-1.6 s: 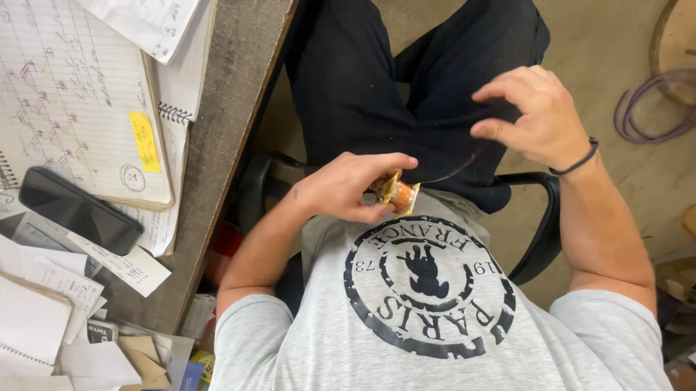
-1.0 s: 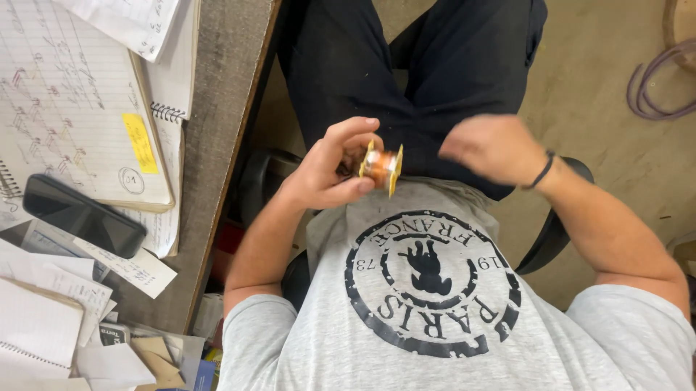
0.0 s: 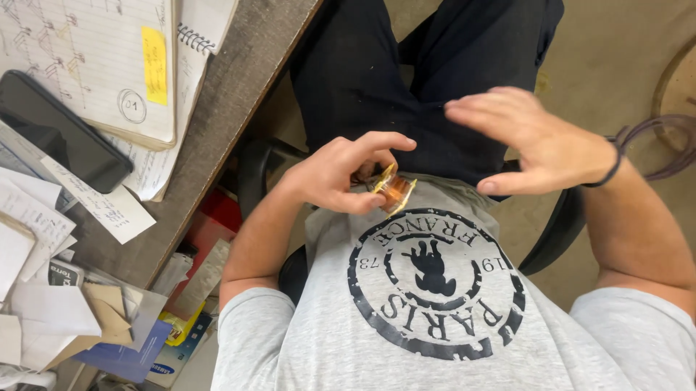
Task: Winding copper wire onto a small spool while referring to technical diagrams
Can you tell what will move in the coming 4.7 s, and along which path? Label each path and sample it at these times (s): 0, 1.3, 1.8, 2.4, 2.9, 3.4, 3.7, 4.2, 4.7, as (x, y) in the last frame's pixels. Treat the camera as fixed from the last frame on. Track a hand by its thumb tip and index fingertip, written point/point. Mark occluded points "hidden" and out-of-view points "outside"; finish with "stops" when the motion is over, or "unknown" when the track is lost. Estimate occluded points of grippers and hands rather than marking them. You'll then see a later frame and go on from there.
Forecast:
small yellow spool of copper wire: (393, 191) (452, 187) (431, 134) (406, 173) (415, 171) (453, 172) (469, 182) (461, 191) (426, 173)
left hand: (385, 200)/(408, 140) (431, 191)/(483, 156) (420, 151)/(434, 75) (403, 187)/(412, 138) (406, 187)/(409, 122) (441, 179)/(480, 142) (458, 184)/(497, 134) (444, 195)/(496, 155) (413, 182)/(441, 132)
right hand: (479, 190)/(449, 112) (461, 210)/(475, 136) (428, 201)/(450, 209) (415, 163)/(420, 158) (484, 100)/(485, 106) (474, 158)/(481, 168) (479, 175)/(481, 180) (479, 185)/(468, 184) (501, 114)/(506, 112)

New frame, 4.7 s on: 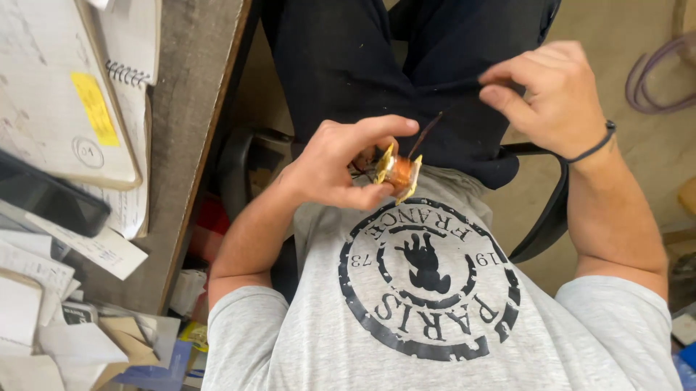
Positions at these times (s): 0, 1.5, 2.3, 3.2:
small yellow spool of copper wire: (400, 173) (423, 153) (401, 133) (367, 160)
left hand: (389, 184)/(408, 126) (412, 167)/(435, 100) (393, 157)/(393, 75) (366, 178)/(352, 106)
right hand: (481, 87)/(487, 84) (483, 122)/(484, 133) (454, 172)/(450, 164) (436, 133)/(446, 131)

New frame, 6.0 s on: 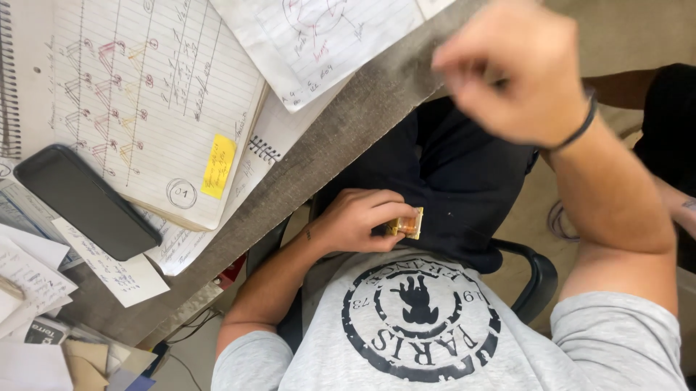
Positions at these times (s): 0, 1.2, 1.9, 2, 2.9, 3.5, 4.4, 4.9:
small yellow spool of copper wire: (408, 223) (434, 268) (435, 278) (436, 262) (435, 254) (438, 283) (433, 281) (420, 269)
left hand: (400, 230)/(415, 215) (421, 273)/(453, 234) (420, 283)/(457, 245) (423, 271)/(453, 231) (427, 265)/(440, 224) (427, 289)/(457, 258) (419, 286)/(450, 257) (412, 280)/(428, 234)

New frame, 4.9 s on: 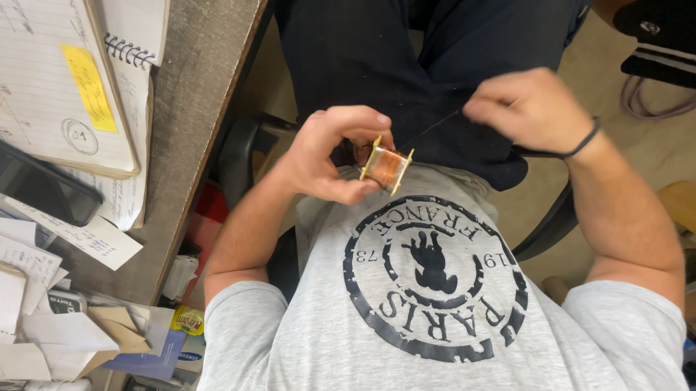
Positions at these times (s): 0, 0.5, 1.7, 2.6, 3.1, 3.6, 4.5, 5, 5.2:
small yellow spool of copper wire: (386, 167) (408, 172) (394, 161) (405, 176) (412, 177) (387, 134) (395, 155) (410, 170) (407, 149)
left hand: (381, 183)/(387, 118) (397, 174)/(420, 143) (389, 185)/(392, 112) (396, 188)/(408, 130) (398, 187)/(421, 145) (384, 156)/(381, 86) (393, 172)/(395, 102) (402, 183)/(424, 128) (400, 164)/(414, 105)
right hand: (460, 121)/(469, 127) (444, 175)/(451, 171) (453, 115)/(460, 109) (467, 100)/(478, 99) (431, 151)/(406, 124) (438, 169)/(446, 172) (450, 121)/(456, 120) (437, 147)/(424, 154) (444, 200)/(441, 208)

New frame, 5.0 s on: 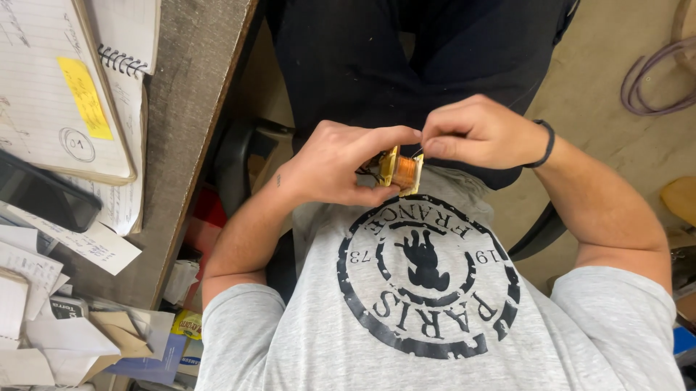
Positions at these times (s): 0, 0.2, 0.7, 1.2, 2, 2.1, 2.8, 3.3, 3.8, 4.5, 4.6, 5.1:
small yellow spool of copper wire: (403, 171) (400, 150) (394, 174) (373, 143) (377, 134) (379, 155) (382, 143) (402, 179) (383, 183) (372, 165) (371, 197) (386, 163)
thin copper wire strand: hidden hidden hidden hidden hidden (423, 114) hidden hidden (439, 118) (430, 130) (428, 133) (418, 162)
left hand: (396, 184)/(416, 129) (394, 165)/(405, 107) (388, 189)/(403, 127) (372, 160)/(369, 90) (377, 158)/(366, 86) (376, 173)/(372, 101) (379, 167)/(374, 96) (388, 188)/(411, 142) (376, 197)/(384, 147) (371, 184)/(364, 129) (369, 209)/(372, 153) (384, 179)/(393, 131)
right hand: (430, 147)/(418, 155) (438, 200)/(435, 207) (436, 139)/(411, 106) (427, 154)/(434, 160) (427, 175)/(445, 179) (448, 113)/(462, 114) (437, 181)/(438, 178) (429, 166)/(417, 160) (471, 81)/(468, 80) (413, 194)/(418, 197) (455, 107)/(451, 113) (430, 184)/(422, 192)

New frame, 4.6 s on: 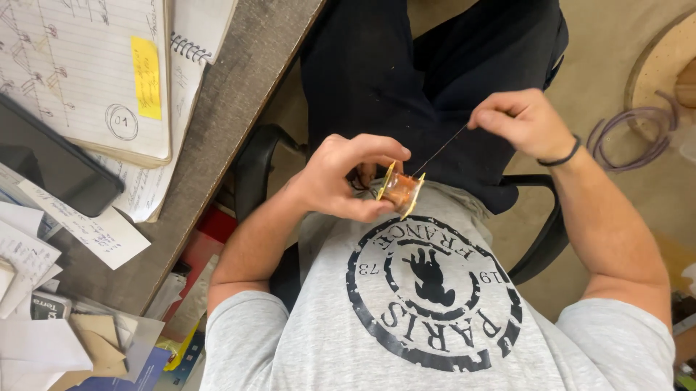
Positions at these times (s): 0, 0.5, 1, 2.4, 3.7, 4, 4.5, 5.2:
small yellow spool of copper wire: (400, 191) (412, 165) (382, 128) (361, 131) (371, 115) (371, 114) (370, 113) (393, 140)
thin copper wire strand: (442, 149) (440, 166) (428, 144) (410, 57) (406, 39) (404, 39) (401, 43) (408, 101)
left hand: (397, 203)/(405, 150) (406, 182)/(423, 134) (377, 141)/(383, 79) (365, 135)/(378, 113) (375, 127)/(383, 99) (375, 127)/(383, 100) (375, 125)/(382, 98) (404, 157)/(409, 121)
right hand: (468, 127)/(463, 133) (452, 186)/(443, 195) (466, 166)/(458, 145) unknown

